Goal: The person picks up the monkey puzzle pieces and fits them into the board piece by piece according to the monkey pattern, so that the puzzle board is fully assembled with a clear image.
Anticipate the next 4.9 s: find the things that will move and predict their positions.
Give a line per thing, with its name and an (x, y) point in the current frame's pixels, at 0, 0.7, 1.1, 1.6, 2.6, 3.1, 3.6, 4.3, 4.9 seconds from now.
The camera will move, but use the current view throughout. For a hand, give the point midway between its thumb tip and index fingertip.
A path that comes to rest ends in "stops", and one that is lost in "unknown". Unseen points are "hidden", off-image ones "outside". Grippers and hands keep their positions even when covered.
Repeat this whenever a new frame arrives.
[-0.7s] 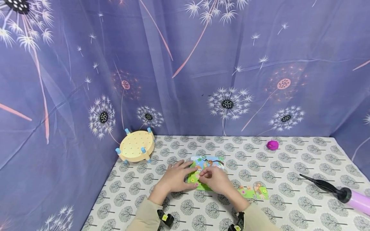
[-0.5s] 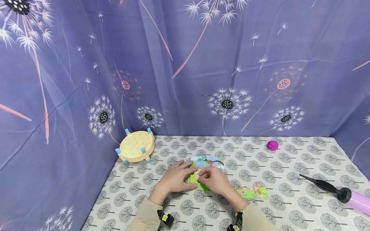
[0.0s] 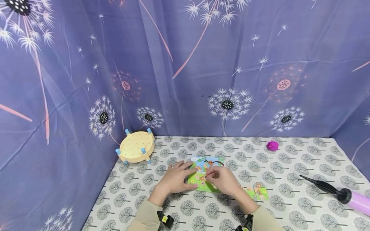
green puzzle piece with pink flower: (250, 192) (250, 192) (250, 192) (246, 193) (246, 193) (242, 190) (219, 185) (207, 184) (207, 187)
right hand: (208, 178) (237, 181) (247, 190) (250, 196) (251, 193) (248, 187) (226, 181) (211, 180) (218, 179)

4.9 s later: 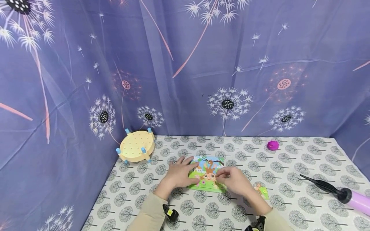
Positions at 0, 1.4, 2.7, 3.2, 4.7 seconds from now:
green puzzle piece with monkey arm: (262, 191) (263, 192) (262, 192) (252, 184) (219, 183)
left hand: (202, 171) (212, 174) stops
right hand: (218, 178) (261, 193) (267, 190) (257, 183) (220, 181)

